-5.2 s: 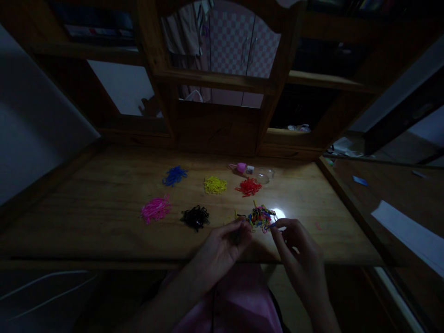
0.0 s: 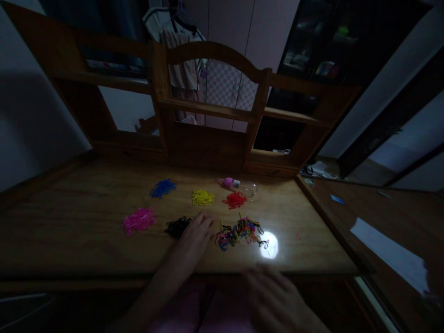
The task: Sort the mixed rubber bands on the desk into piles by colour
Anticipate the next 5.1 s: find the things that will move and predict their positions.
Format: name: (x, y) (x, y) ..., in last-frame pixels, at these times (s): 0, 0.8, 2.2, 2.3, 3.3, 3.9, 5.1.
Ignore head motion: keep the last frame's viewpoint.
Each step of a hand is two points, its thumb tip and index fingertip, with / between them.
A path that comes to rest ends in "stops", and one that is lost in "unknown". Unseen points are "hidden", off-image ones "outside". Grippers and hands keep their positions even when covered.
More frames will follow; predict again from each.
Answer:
left hand: (213, 229)/(218, 226) (221, 245)/(225, 239) (206, 237)/(201, 239) (205, 237)/(202, 237) (194, 199)/(201, 189) unknown
right hand: (259, 286)/(249, 272) (264, 227)/(264, 229) (245, 214)/(243, 213) (243, 213)/(242, 211) (253, 211)/(254, 200) (268, 223)/(266, 217) (270, 226)/(268, 226)

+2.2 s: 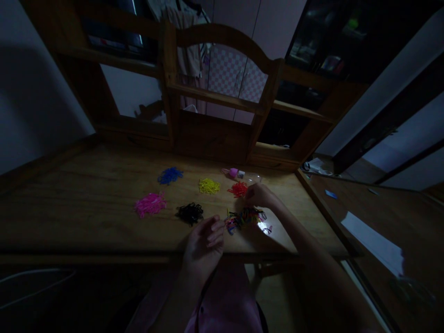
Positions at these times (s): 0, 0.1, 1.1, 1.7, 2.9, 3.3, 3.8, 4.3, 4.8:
left hand: (215, 222)/(212, 223) (214, 221)/(213, 220) (203, 187)/(210, 177) unknown
right hand: (248, 203)/(247, 202) (247, 202)/(246, 201) (261, 198)/(261, 189) (272, 210)/(270, 206) (274, 213)/(271, 214) (246, 223)/(241, 221) (257, 219)/(254, 216) (263, 216)/(257, 213) (254, 212)/(250, 211)

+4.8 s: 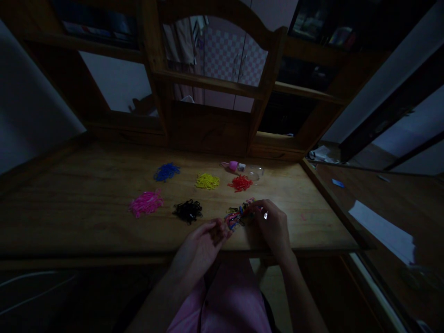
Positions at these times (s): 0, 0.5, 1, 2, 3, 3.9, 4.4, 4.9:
small bunch of yellow rubber bands: hidden hidden hidden (223, 227) (242, 221) (221, 200) hidden hidden
left hand: (217, 226)/(219, 223) (217, 226)/(219, 223) (216, 225)/(218, 224) (223, 217)/(231, 210) (240, 211)/(248, 203) (219, 191)/(220, 188) (203, 159)/(208, 160) (224, 213)/(230, 204)
right hand: (257, 207)/(252, 207) (256, 200)/(251, 198) (252, 200)/(249, 199) (250, 201)/(251, 197) (262, 197)/(263, 193) (292, 235)/(289, 215) unknown

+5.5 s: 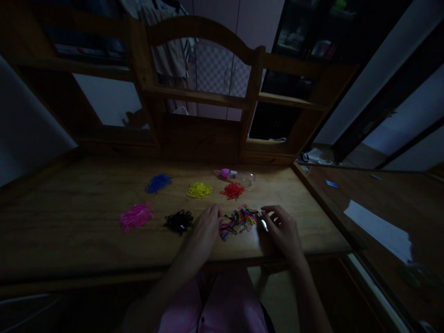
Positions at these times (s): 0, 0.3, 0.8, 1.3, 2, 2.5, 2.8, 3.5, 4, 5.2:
left hand: (221, 218)/(222, 220) (222, 216)/(225, 214) (215, 220)/(223, 219) (213, 220)/(221, 221) (213, 221)/(221, 221) (217, 222)/(223, 221) (217, 228)/(225, 219) (217, 228)/(225, 219) (218, 227)/(222, 218) (222, 227)/(222, 220)
right hand: (266, 213)/(262, 211) (259, 208)/(255, 205) (254, 206)/(246, 208) (252, 199)/(248, 198) (250, 215)/(246, 218) (254, 215)/(247, 212) (254, 215)/(247, 212) (246, 195)/(242, 192) (240, 207)/(236, 208) (253, 220)/(249, 217)

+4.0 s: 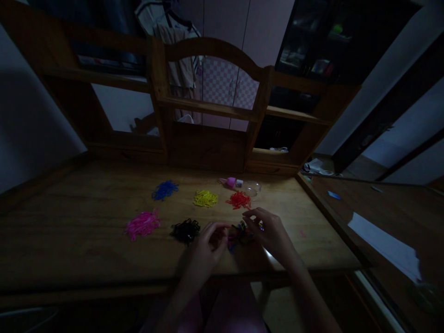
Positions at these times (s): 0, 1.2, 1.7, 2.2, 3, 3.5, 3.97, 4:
red rubber band: hidden hidden hidden (261, 228) (250, 210) stops
right hand: (249, 219)/(245, 219) (262, 232)/(256, 228) (256, 228)/(252, 228) (260, 229)/(259, 227) (262, 208)/(259, 205) (252, 221)/(250, 222) (266, 231)/(262, 230) (266, 235)/(261, 234)

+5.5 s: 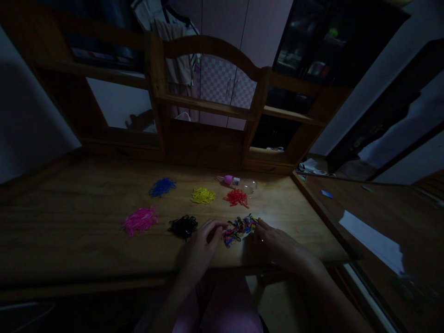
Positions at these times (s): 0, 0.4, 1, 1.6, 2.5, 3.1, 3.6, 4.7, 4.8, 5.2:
pink rubber band: hidden (252, 223) (232, 199) (158, 199) (172, 210) (172, 210) (172, 210) (172, 210) (172, 210) hidden
black rubber band: hidden hidden hidden hidden hidden hidden hidden (206, 230) (189, 224) (196, 238)
left hand: (222, 227)/(229, 228) (223, 227)/(229, 228) (222, 228)/(229, 227) (220, 231)/(229, 227) (227, 234)/(230, 229) (227, 234)/(231, 230) (227, 234)/(231, 230) (201, 236)/(206, 232) (188, 230)/(192, 225) (176, 219)/(187, 211)
right hand: (264, 243)/(254, 240) (252, 226)/(252, 223) (229, 201)/(228, 200) (160, 200)/(161, 196) (242, 236)/(236, 232) (254, 217)/(252, 218) (246, 220)/(243, 223) (249, 230)/(247, 224) (258, 224)/(255, 223) (277, 225)/(275, 224)

